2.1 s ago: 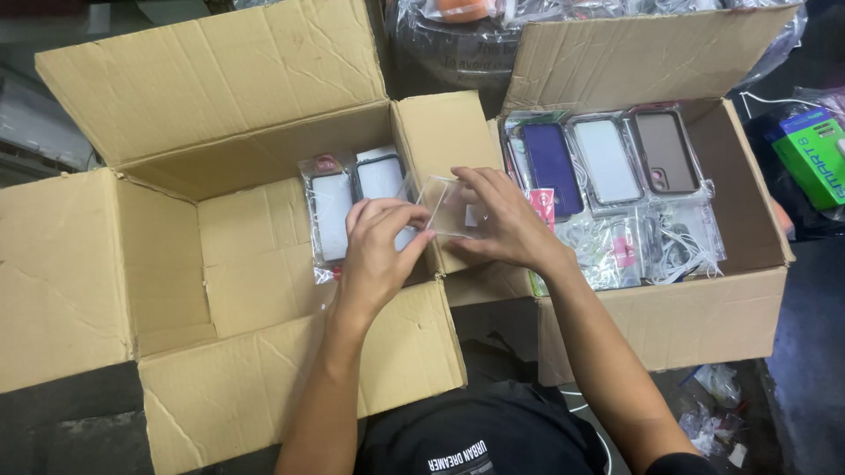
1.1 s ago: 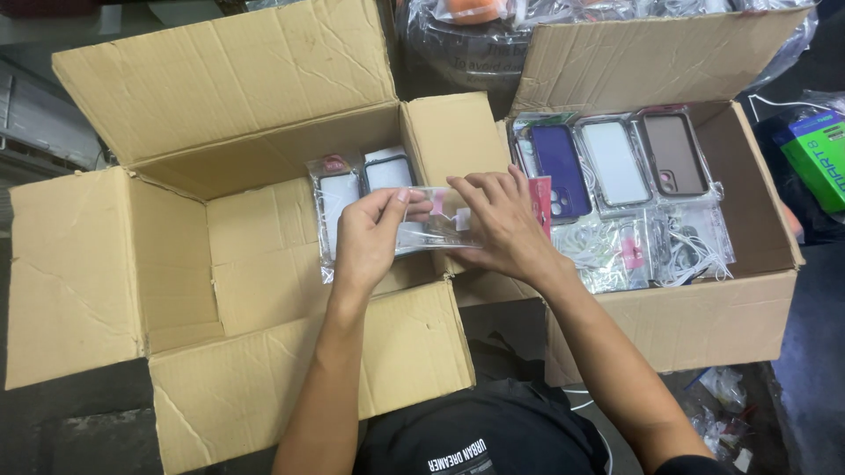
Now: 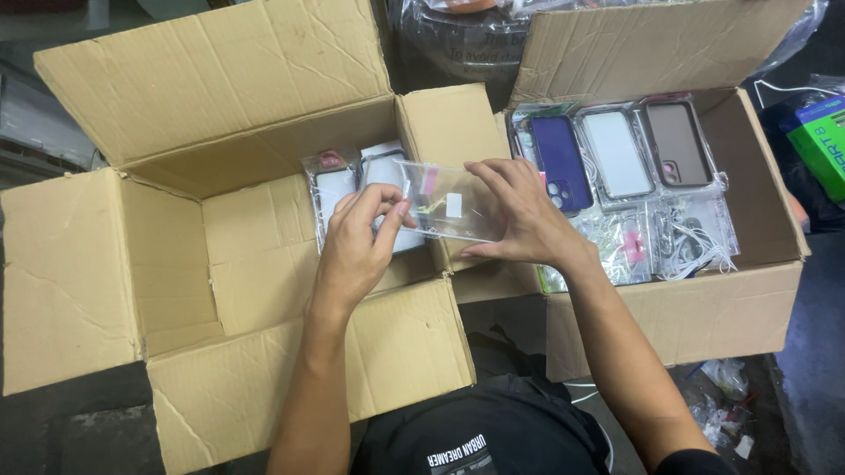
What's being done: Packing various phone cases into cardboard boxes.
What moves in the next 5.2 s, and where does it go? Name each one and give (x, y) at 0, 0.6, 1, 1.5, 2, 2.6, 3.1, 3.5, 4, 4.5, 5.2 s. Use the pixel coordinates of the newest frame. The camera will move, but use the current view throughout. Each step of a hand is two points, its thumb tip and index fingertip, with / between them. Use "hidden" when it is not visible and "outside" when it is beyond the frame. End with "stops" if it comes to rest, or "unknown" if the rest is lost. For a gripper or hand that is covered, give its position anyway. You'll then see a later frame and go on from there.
clear plastic bag with pink header: (473, 206) (485, 189) (489, 192) (490, 194) (498, 192) (502, 190) (489, 207) (477, 220) (477, 208) (472, 209) (477, 203)
dark green-rimmed phone case: (387, 178) (387, 178) (394, 191) (389, 192) (363, 166) hidden hidden (442, 277) (413, 217) (432, 213) (477, 197)
left hand: (405, 202)/(402, 204) (368, 201)/(347, 191) (396, 222)/(365, 212) (386, 213)/(368, 207) (327, 182)/(327, 166) (344, 204)/(343, 178) (367, 207)/(375, 189) (396, 206)/(383, 186) (370, 210)/(353, 181) (388, 210)/(376, 186) (431, 219)/(415, 189)
right hand: (465, 257)/(469, 164) (473, 241)/(487, 157) (480, 240)/(494, 162) (482, 242)/(496, 165) (490, 240)/(503, 161) (491, 240)/(506, 152) (473, 258)/(478, 164) (451, 260)/(447, 180) (448, 239)/(468, 162) (440, 236)/(465, 160) (440, 229)/(469, 152)

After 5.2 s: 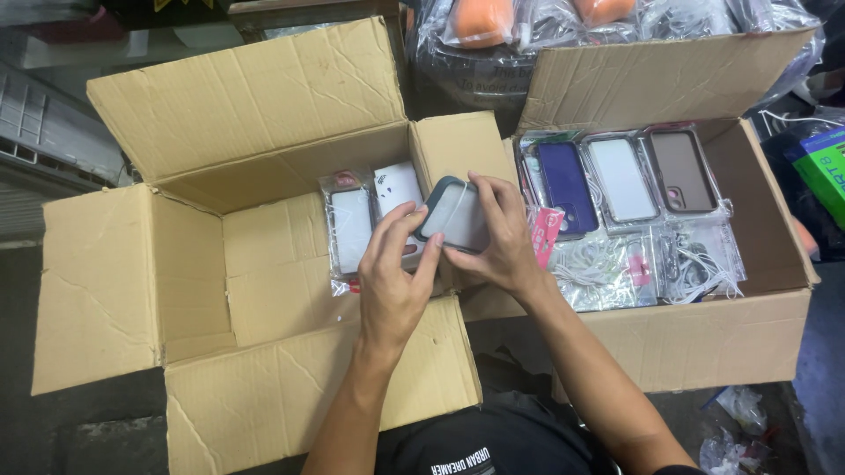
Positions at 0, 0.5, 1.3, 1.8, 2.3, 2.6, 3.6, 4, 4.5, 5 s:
clear plastic bag with pink header: (482, 222) (481, 224) (485, 227) (479, 233) (471, 233) (465, 260) (451, 268) (457, 273) stops
dark green-rimmed phone case: (470, 218) (475, 221) (477, 227) (471, 232) (465, 228) (460, 255) (450, 259) (456, 264) stops
left hand: (438, 236)/(423, 207) (446, 239)/(438, 217) (419, 225)/(412, 222) (402, 214)/(403, 217) (447, 229)/(416, 197) (415, 208)/(411, 195) (428, 193)/(435, 186) (421, 205)/(429, 198) (420, 211)/(427, 203) (421, 214)/(420, 212)
right hand: (447, 246)/(475, 173) (446, 246)/(470, 176) (446, 257)/(440, 201) (445, 259)/(459, 191) (442, 244)/(477, 168) (456, 216)/(471, 171) (469, 194)/(462, 185) (464, 204)/(457, 195) (465, 203)/(455, 204) (459, 213)/(458, 204)

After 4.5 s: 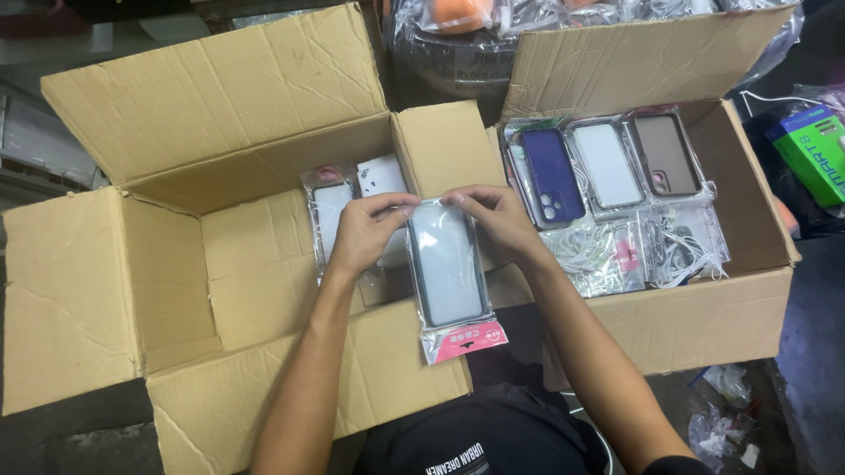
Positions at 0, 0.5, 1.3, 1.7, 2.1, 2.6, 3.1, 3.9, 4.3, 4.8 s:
clear plastic bag with pink header: (450, 274) (454, 273) (453, 262) (458, 256) (465, 265) (460, 267) (452, 262) (383, 238) (312, 224) (314, 168)
dark green-rimmed phone case: (449, 267) (453, 266) (451, 254) (457, 248) (464, 257) (460, 259) (452, 254) (385, 230) (321, 220) (319, 176)
left hand: (409, 212)/(416, 203) (411, 215)/(409, 212) (437, 194)/(420, 180) (416, 199)/(410, 179) (416, 216)/(413, 197) (407, 209)/(409, 204) (422, 211)/(418, 195) (367, 202)/(363, 169) (327, 194)/(316, 160) (323, 225)/(306, 198)
right hand: (455, 201)/(445, 202) (449, 212)/(448, 202) (456, 201)/(458, 182) (475, 201)/(477, 179) (479, 211)/(481, 189) (480, 213)/(480, 190) (468, 217)/(471, 189) (414, 191)/(416, 167) (378, 216)/(376, 196) (354, 231)/(357, 208)

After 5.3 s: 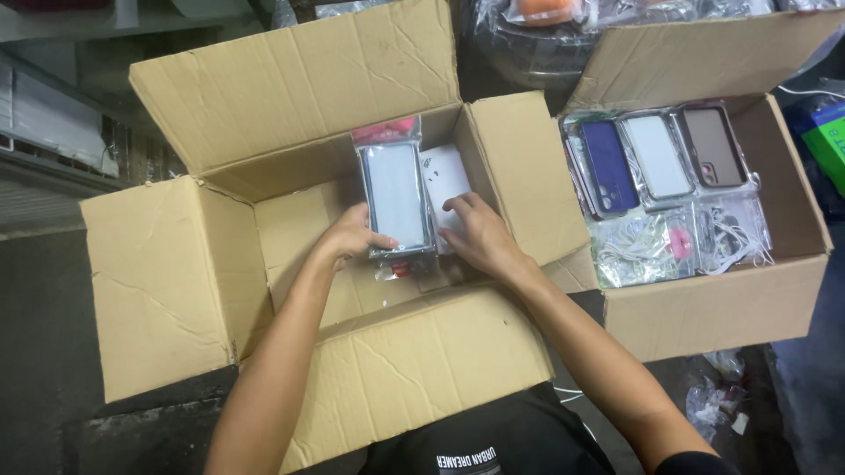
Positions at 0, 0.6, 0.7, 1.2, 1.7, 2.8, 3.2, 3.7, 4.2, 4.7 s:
purple phone case: (609, 166) (609, 166) (609, 166) (609, 166) (609, 166) (609, 166) (609, 166) (616, 138) (599, 133) (529, 180)
left hand: (395, 245)/(394, 217) (398, 244)/(382, 235) (397, 245)/(374, 243) (399, 239)/(376, 249) (403, 222)/(361, 216) (521, 181)/(524, 174) (563, 192)/(563, 182) (574, 193)/(578, 186) (590, 186)/(565, 164) (497, 201)/(466, 152)
right hand: (443, 231)/(447, 208) (443, 236)/(443, 218) (441, 236)/(441, 218) (438, 232)/(440, 218) (440, 231)/(441, 217) (556, 153)/(557, 143) (609, 177)/(617, 169) (613, 183)/(617, 178) (614, 206)/(623, 194) (586, 205)/(587, 192)

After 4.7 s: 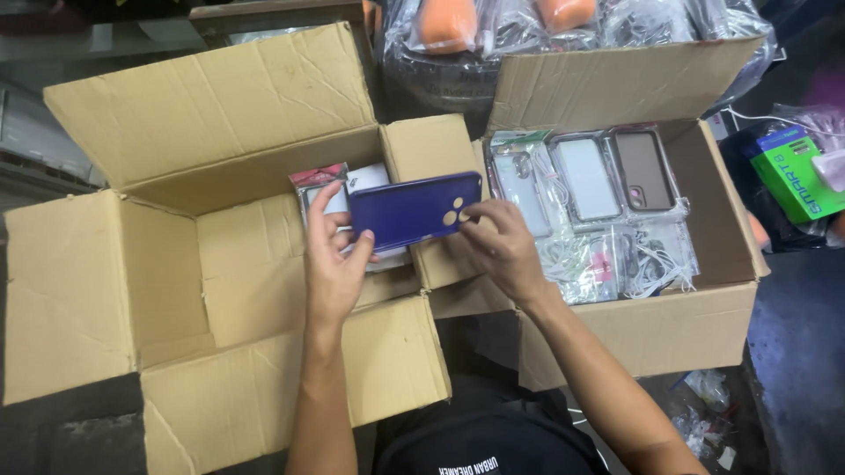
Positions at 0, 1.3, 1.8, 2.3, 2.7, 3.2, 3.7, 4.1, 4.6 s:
purple phone case: (415, 211) (405, 203) (405, 204) (407, 201) (410, 201) (400, 194) (403, 196) (408, 200) (409, 205)
white foam insert sheet: (370, 178) (370, 178) (366, 213) (341, 185) (367, 194) (405, 186) (406, 189) (412, 197) (413, 201)
left hand: (369, 232)/(337, 185) (359, 239)/(345, 228) (368, 236)/(348, 216) (323, 218)/(311, 184) (357, 225)/(343, 197) (423, 226)/(402, 195) (413, 224)/(401, 194) (361, 220)/(355, 199) (390, 248)/(384, 232)
right hand: (466, 236)/(462, 225) (418, 220)/(423, 197) (417, 222)/(422, 199) (421, 214)/(425, 195) (420, 215)/(424, 196) (422, 217)/(423, 197) (424, 216)/(425, 200) (430, 214)/(430, 196) (421, 222)/(428, 199)

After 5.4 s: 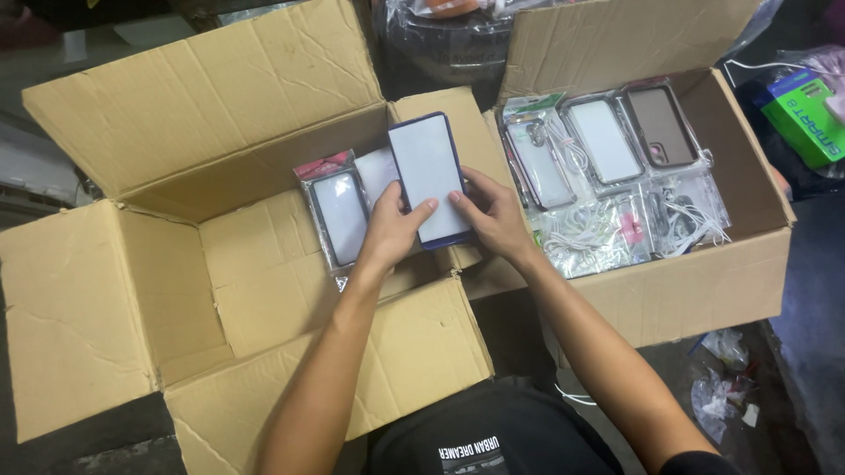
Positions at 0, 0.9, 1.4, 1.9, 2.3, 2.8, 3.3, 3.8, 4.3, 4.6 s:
purple phone case: (430, 179) (447, 186) (436, 193) (423, 193) (436, 197) (438, 200) (502, 147) (523, 123) (475, 110) (464, 132)
white foam insert sheet: (430, 177) (448, 183) (436, 191) (423, 191) (436, 196) (438, 199) (502, 147) (523, 123) (475, 110) (464, 132)
clear plastic bag with green header: (541, 153) (537, 143) (450, 169) (435, 169) (432, 183) (411, 199) (370, 181) (344, 180) (418, 210) (403, 201)
left hand: (436, 202)/(427, 187) (449, 200)/(441, 185) (443, 207)/(413, 176) (420, 205)/(415, 197) (412, 208)/(410, 200) (384, 206)/(382, 199) (353, 210)/(338, 187) (361, 214)/(358, 198) (412, 232)/(419, 211) (388, 217)/(392, 192)
right hand: (454, 196)/(455, 172) (538, 171)/(535, 165) (481, 201)/(479, 188) (445, 233)/(450, 208) (485, 198)/(468, 185) (458, 222)/(449, 194) (511, 177)/(510, 150) (529, 153)/(522, 131) (478, 142)/(481, 126) (463, 164)/(469, 134)

